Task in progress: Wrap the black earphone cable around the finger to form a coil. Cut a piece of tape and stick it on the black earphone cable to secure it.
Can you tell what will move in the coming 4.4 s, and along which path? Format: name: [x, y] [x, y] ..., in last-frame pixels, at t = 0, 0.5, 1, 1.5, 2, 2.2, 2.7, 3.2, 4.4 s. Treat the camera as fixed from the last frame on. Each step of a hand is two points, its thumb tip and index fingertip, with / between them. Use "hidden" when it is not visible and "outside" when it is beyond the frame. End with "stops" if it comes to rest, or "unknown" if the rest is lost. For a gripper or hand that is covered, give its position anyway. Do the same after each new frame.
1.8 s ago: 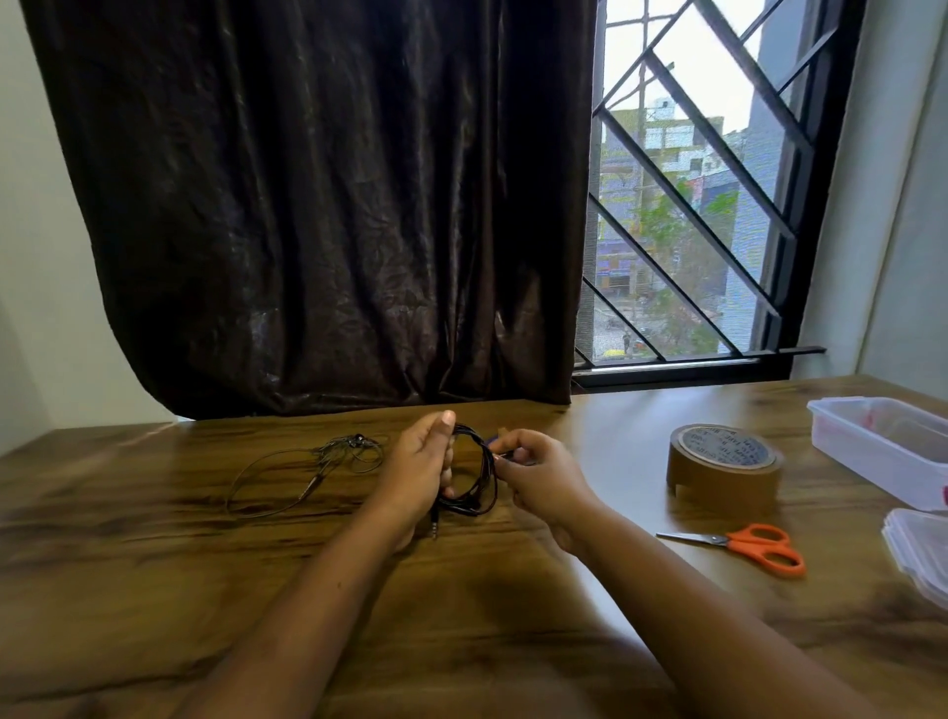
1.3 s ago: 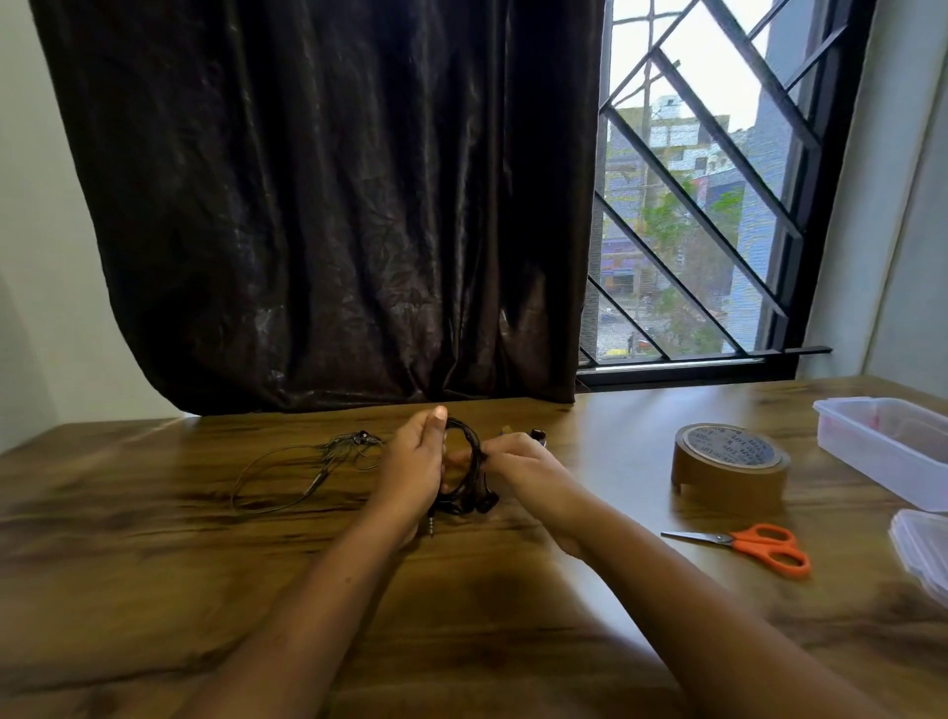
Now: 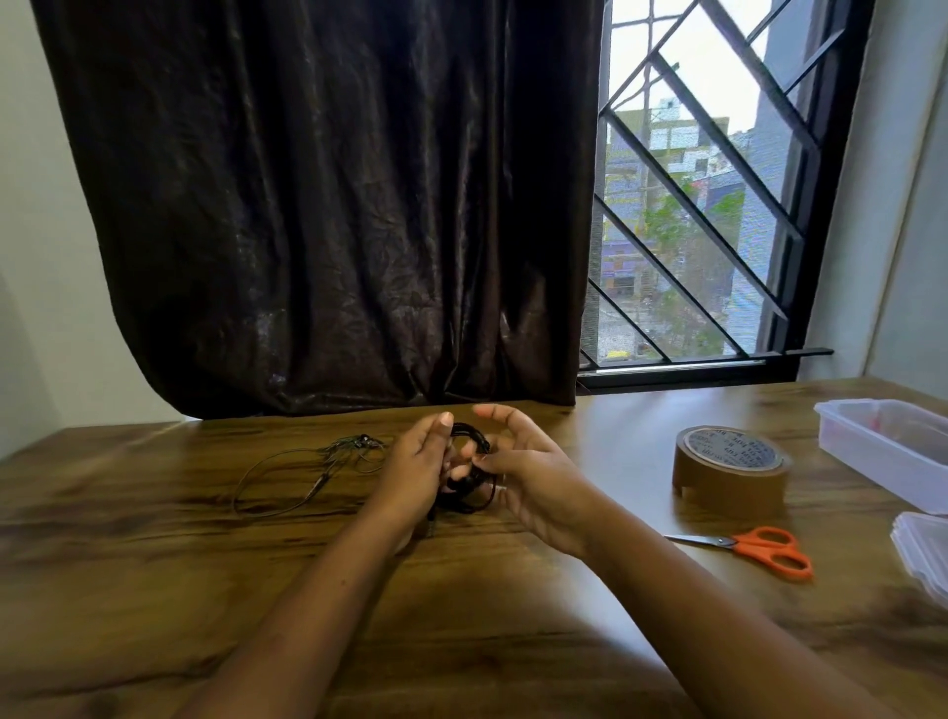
black earphone cable: [467, 471] [475, 473] [486, 480] [476, 475] [471, 481] [477, 497] [477, 508] [487, 515] [487, 515]
brown tape roll: [732, 470] [732, 470] [732, 470] [732, 470] [732, 470] [732, 470] [732, 470] [732, 470] [752, 480]
left hand: [449, 411]/[471, 440] [454, 410]/[469, 437] [469, 420]/[494, 430] [451, 414]/[464, 444] [450, 457]/[464, 456] [450, 480]/[463, 475] [454, 485]/[445, 472] [466, 466]/[463, 462] [671, 532]/[671, 535]
right hand: [472, 458]/[465, 413] [474, 462]/[469, 432] [488, 464]/[465, 417] [464, 481]/[467, 438] [496, 470]/[507, 454] [502, 478]/[501, 478] [501, 483]/[500, 490] [525, 470]/[515, 476] [778, 500]/[772, 442]

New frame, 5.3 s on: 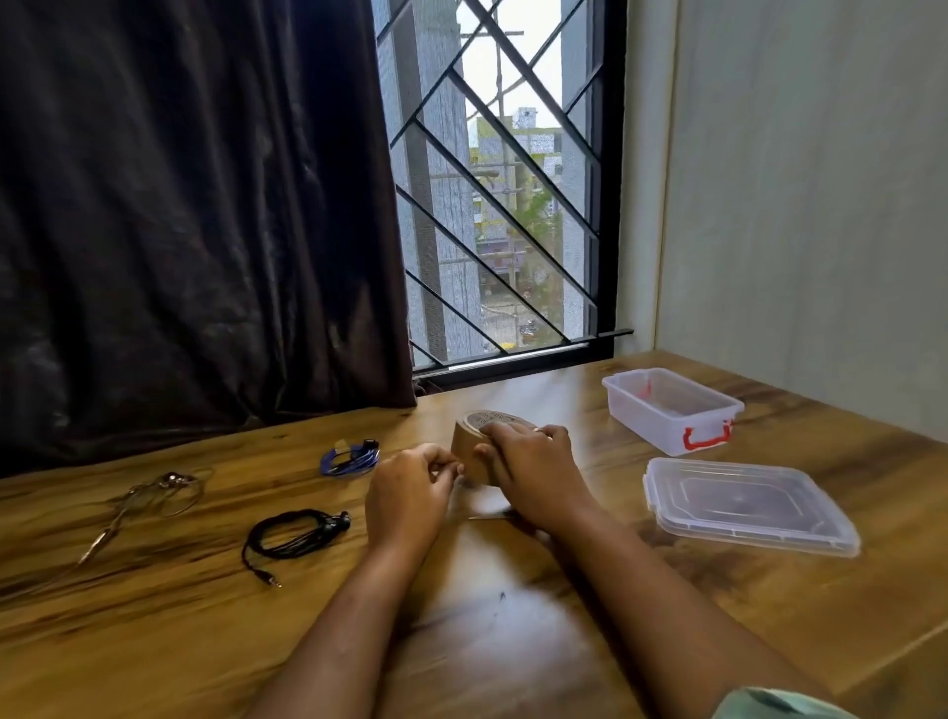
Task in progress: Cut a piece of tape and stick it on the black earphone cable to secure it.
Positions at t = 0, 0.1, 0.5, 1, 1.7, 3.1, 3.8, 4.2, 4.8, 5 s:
brown tape roll: [489, 445] [492, 444] [526, 437] [511, 444] [535, 436] [488, 452] [484, 455] [476, 455] [469, 448] [472, 447]
piece of brown tape: hidden hidden hidden [468, 478] [449, 492] [429, 465] [427, 466] [421, 449] [414, 428] [415, 427]
left hand: [460, 461]/[459, 462] [460, 465]/[464, 468] [493, 481]/[489, 486] [454, 479]/[447, 483] [444, 487]/[433, 481] [446, 494]/[427, 452] [439, 495]/[424, 451] [466, 486]/[417, 433] [487, 467]/[425, 413] [478, 461]/[425, 413]
right hand: [483, 437]/[478, 434] [483, 437]/[479, 431] [504, 429]/[505, 429] [510, 445]/[499, 436] [539, 452]/[508, 427] [484, 481]/[487, 452] [484, 490]/[485, 461] [480, 485]/[486, 470] [485, 444]/[470, 448] [477, 448]/[468, 443]

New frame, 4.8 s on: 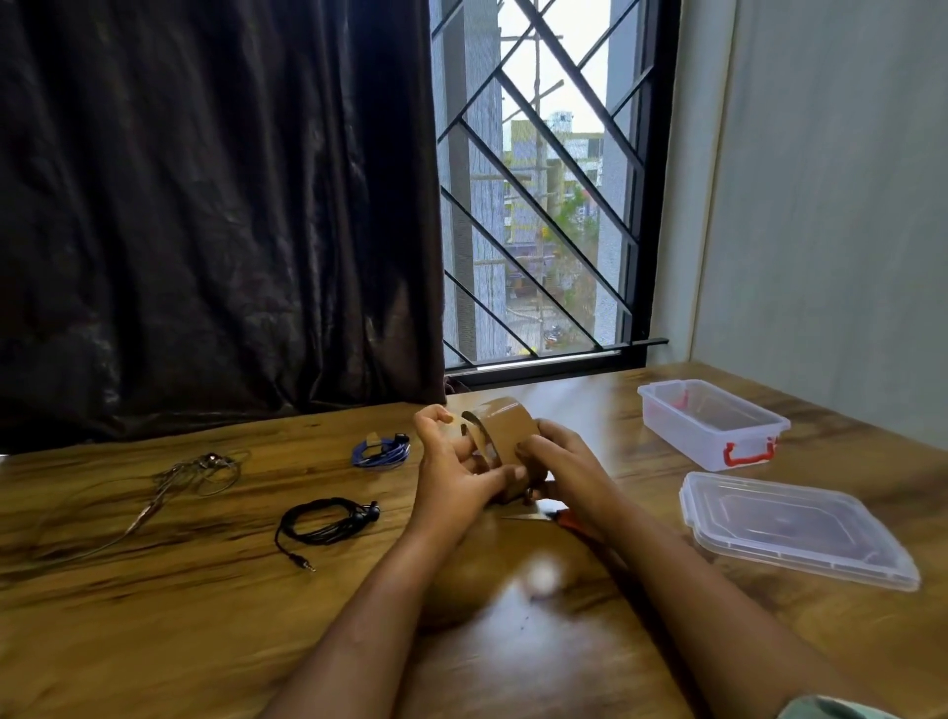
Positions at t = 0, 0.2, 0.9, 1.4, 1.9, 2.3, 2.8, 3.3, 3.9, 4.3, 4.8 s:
brown tape roll: [504, 448] [507, 447] [506, 447] [510, 441] [511, 441] [504, 444] [508, 441] [486, 434] [496, 434] [499, 439] [493, 447]
piece of brown tape: [450, 424] [452, 423] [447, 425] [477, 429] [489, 436] [475, 427] [495, 439] [479, 431] [471, 427] [458, 426] [445, 416]
left hand: [521, 468]/[462, 410] [513, 461]/[462, 410] [493, 448]/[449, 413] [496, 439]/[470, 414] [500, 443]/[480, 417] [505, 440]/[467, 412] [512, 454]/[485, 417] [500, 437]/[469, 406] [504, 440]/[460, 408] [502, 444]/[451, 396] [475, 432]/[438, 405]
right hand: [520, 445]/[504, 448] [512, 448]/[503, 443] [502, 455]/[498, 417] [506, 443]/[501, 415] [512, 433]/[504, 415] [513, 431]/[503, 413] [517, 429]/[504, 415] [490, 449]/[486, 420] [493, 478]/[487, 459] [503, 486]/[492, 469] [508, 491]/[487, 490]

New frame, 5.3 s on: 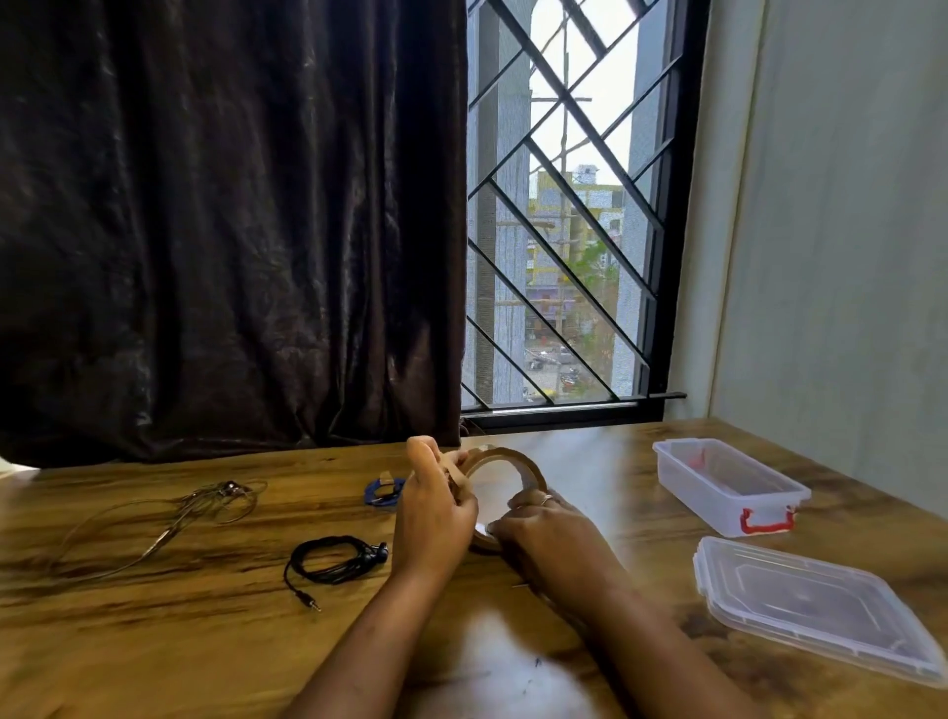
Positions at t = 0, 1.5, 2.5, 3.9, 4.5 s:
brown tape roll: [501, 498] [508, 525] [511, 531] [521, 526] [556, 513]
piece of brown tape: [453, 473] [491, 477] [480, 480] [486, 481] [472, 477]
left hand: [465, 484]/[447, 450] [498, 478]/[492, 451] [501, 488]/[485, 460] [548, 519]/[488, 448] [527, 466]/[509, 453]
right hand: [498, 540]/[478, 528] [518, 489]/[512, 438] [520, 489]/[509, 434] [522, 488]/[509, 449] [570, 476]/[556, 449]

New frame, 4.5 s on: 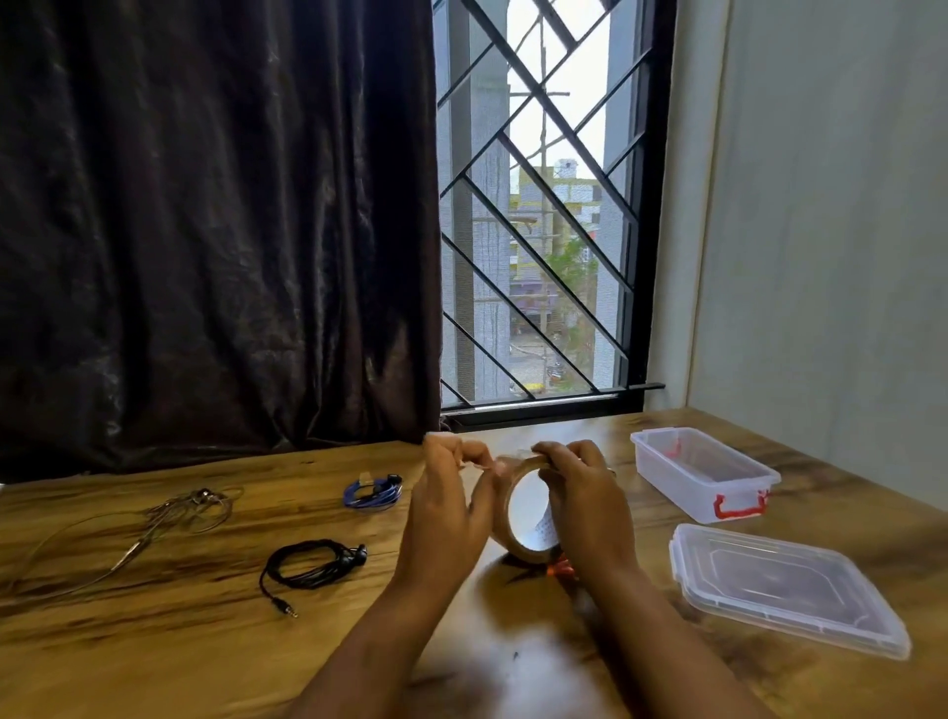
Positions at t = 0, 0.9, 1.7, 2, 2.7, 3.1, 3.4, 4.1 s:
brown tape roll: [530, 507] [507, 486] [523, 493] stops
piece of brown tape: [447, 475] [430, 470] [452, 494] [458, 499] [418, 501] [363, 496] [370, 498] [510, 507]
left hand: [501, 462]/[481, 449] [487, 495]/[428, 460] [481, 518]/[449, 484] [482, 520]/[456, 486] [442, 509]/[406, 490] [368, 507]/[356, 495] [369, 491]/[361, 494] [495, 501]/[489, 506]
right hand: [546, 470]/[532, 443] [502, 483]/[491, 448] [510, 529]/[515, 508] [528, 546]/[518, 510] [524, 518]/[517, 490] [375, 512]/[374, 510] [381, 503]/[373, 502] [548, 517]/[535, 514]

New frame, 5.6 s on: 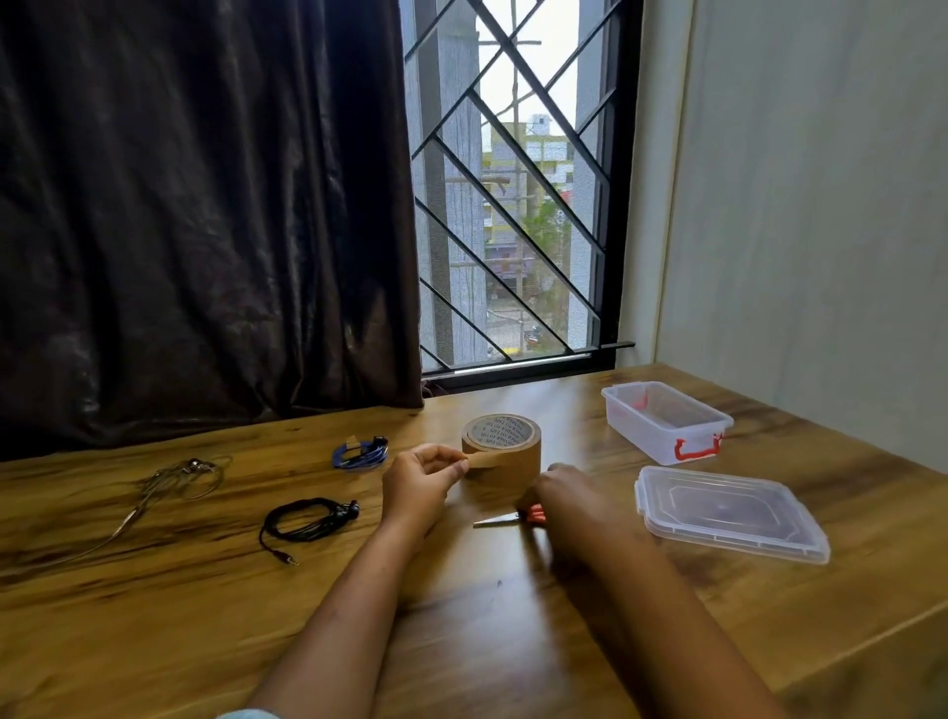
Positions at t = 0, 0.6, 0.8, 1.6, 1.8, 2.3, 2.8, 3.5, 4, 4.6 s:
orange-handled scissors: [523, 517] [532, 529] [527, 519] [521, 501] [514, 493] [519, 499] [514, 497] [511, 510] [479, 518] [465, 523]
piece of brown tape: [483, 461] [482, 462] [483, 462] [481, 461] [480, 462] [478, 463] [477, 463] [416, 445] [364, 431] [300, 474]
left hand: [470, 460]/[469, 457] [468, 461]/[466, 460] [468, 460]/[467, 461] [469, 462]/[466, 464] [468, 464]/[466, 465] [469, 463]/[465, 465] [469, 463]/[466, 465] [445, 459]/[446, 462] [361, 447]/[359, 426] [292, 496]/[293, 477]
right hand: [545, 529]/[518, 506] [541, 522]/[548, 508] [535, 526]/[538, 513] [492, 476]/[509, 521] [494, 466]/[505, 514] [496, 482]/[512, 526] [495, 481]/[506, 516] [485, 503]/[505, 533] [479, 531]/[495, 508] [422, 485]/[432, 479]

